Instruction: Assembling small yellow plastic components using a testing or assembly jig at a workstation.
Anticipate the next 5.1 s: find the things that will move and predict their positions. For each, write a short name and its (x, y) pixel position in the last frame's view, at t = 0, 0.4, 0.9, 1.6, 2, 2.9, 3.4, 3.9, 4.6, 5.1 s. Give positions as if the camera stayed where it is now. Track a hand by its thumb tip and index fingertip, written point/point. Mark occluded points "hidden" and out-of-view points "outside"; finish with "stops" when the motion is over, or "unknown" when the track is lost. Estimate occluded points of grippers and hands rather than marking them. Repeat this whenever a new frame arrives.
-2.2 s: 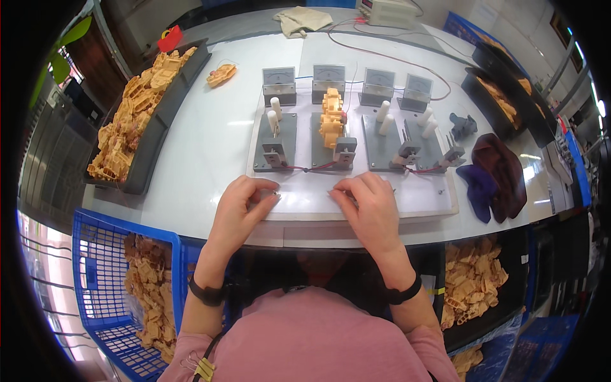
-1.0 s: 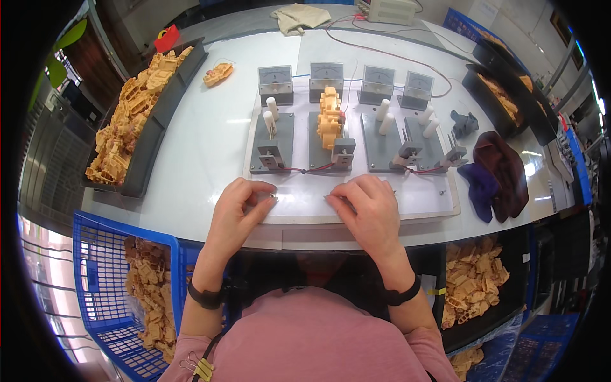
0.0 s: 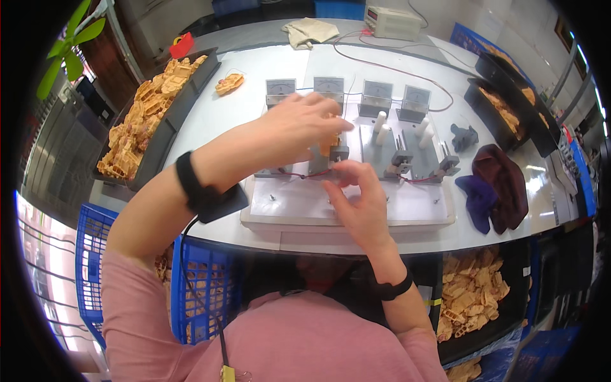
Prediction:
yellow plastic gearbox housing: (329, 141) (201, 114) (128, 106) hidden hidden hidden hidden hidden hidden hidden
left hand: (312, 149)/(345, 126) (318, 110)/(331, 97) (137, 107)/(125, 101) (277, 305)/(289, 291) unknown
right hand: (326, 188)/(336, 166) (342, 196)/(350, 178) (353, 194)/(363, 174) (348, 186)/(343, 153) (75, 296)/(159, 277) outside/(209, 269) (119, 378)/(207, 239) unknown

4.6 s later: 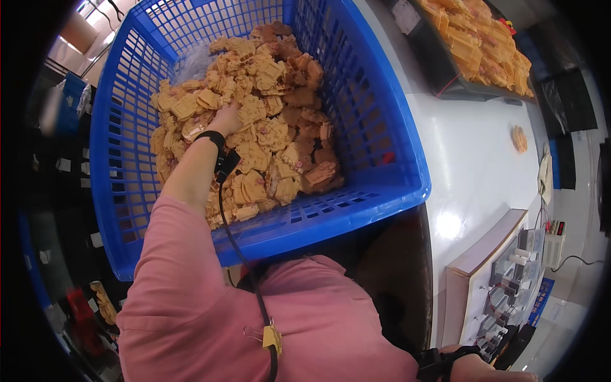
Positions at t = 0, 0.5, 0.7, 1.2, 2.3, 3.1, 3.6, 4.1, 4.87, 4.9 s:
yellow plastic gearbox housing: hidden hidden (257, 112) (495, 251) (521, 233) (522, 234) (528, 233) (528, 260) (525, 265) (525, 265)
left hand: (239, 124)/(237, 105) (247, 127)/(236, 108) (254, 101)/(258, 109) (521, 190)/(485, 229) (519, 233)/(511, 214) (524, 210)/(522, 229) (538, 216)/(529, 214) (520, 270)/(532, 241) (498, 145)/(500, 112) (478, 104)/(474, 71)

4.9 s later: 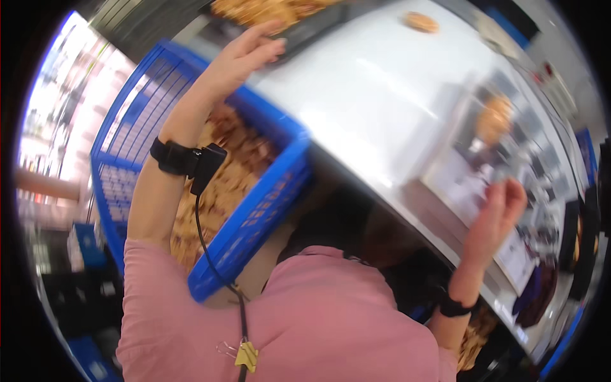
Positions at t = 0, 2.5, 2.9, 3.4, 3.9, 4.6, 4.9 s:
yellow plastic gearbox housing: hidden (476, 82) (484, 84) (522, 107) (535, 159) (516, 159) (516, 159)
left hand: (279, 45)/(278, 24) (475, 59)/(466, 54) (483, 54)/(478, 66) (534, 100)/(519, 85) (529, 164)/(541, 148) (523, 143)/(529, 124) (389, 71)/(392, 34)
right hand: (499, 186)/(504, 180) (509, 209)/(527, 196) (502, 208)/(519, 194) (497, 211)/(510, 201) (497, 213)/(511, 202) (504, 211)/(517, 203) (497, 208)/(500, 207)

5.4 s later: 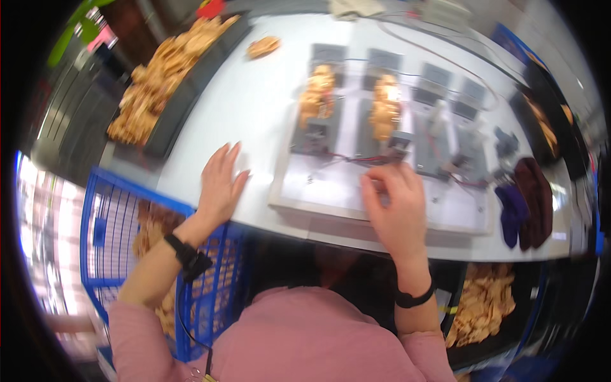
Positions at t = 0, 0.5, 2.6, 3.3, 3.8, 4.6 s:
yellow plastic gearbox housing: hidden hidden (376, 97) (400, 96) (443, 100) (450, 126)
left hand: (246, 173)/(237, 144) (253, 162)/(245, 135) (370, 141)/(361, 81) (401, 131)/(393, 66) (421, 90)/(441, 76) (405, 103)/(436, 60)
right hand: (370, 183)/(376, 181) (373, 183)/(377, 179) (459, 184)/(470, 171) (445, 179)/(461, 163) (441, 184)/(455, 175) (453, 181)/(468, 171)

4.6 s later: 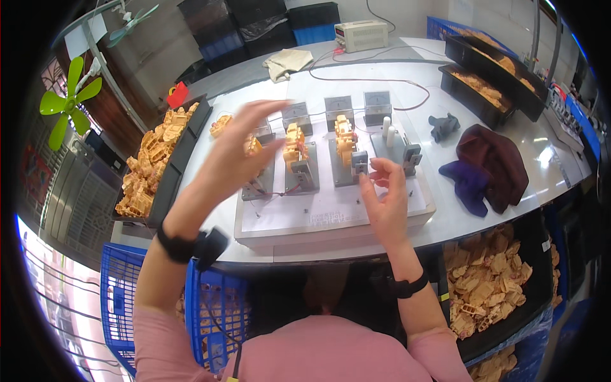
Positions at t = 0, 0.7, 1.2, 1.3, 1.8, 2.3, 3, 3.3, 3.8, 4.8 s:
left hand: (280, 143)/(287, 104) (239, 243)/(237, 231) (240, 248)/(240, 231) (240, 247)/(239, 231) (241, 247)/(240, 230) (242, 247)/(239, 231) (242, 246)/(240, 231) (242, 246)/(240, 231) (242, 247)/(240, 231) (235, 250)/(233, 232)
right hand: (363, 179)/(373, 166) (365, 182)/(364, 194) (365, 180)/(366, 192) (365, 181)/(367, 193) (365, 182)/(367, 194) (377, 186)/(389, 174) (372, 199)/(376, 197) (371, 197)/(376, 195) (373, 198)/(377, 194) (360, 200)/(363, 195)

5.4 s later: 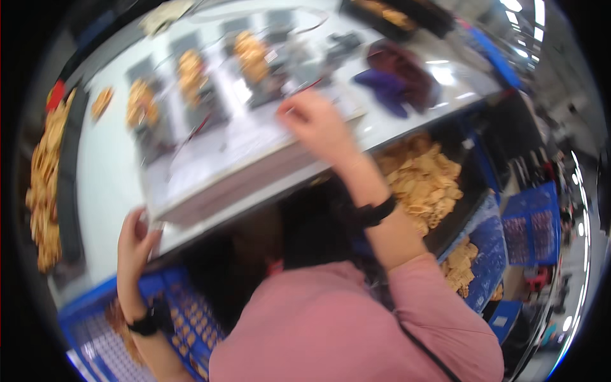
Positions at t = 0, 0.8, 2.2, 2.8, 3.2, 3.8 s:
left hand: (156, 233)/(146, 211) (162, 226)/(153, 207) (154, 224)/(146, 201) (150, 229)/(139, 206) (162, 225)/(151, 204) (163, 219)/(154, 197)
right hand: (283, 116)/(286, 114) (288, 112)/(293, 106) (272, 115)/(276, 114) (265, 116)/(267, 113) (285, 110)/(289, 103) (291, 105)/(294, 97)

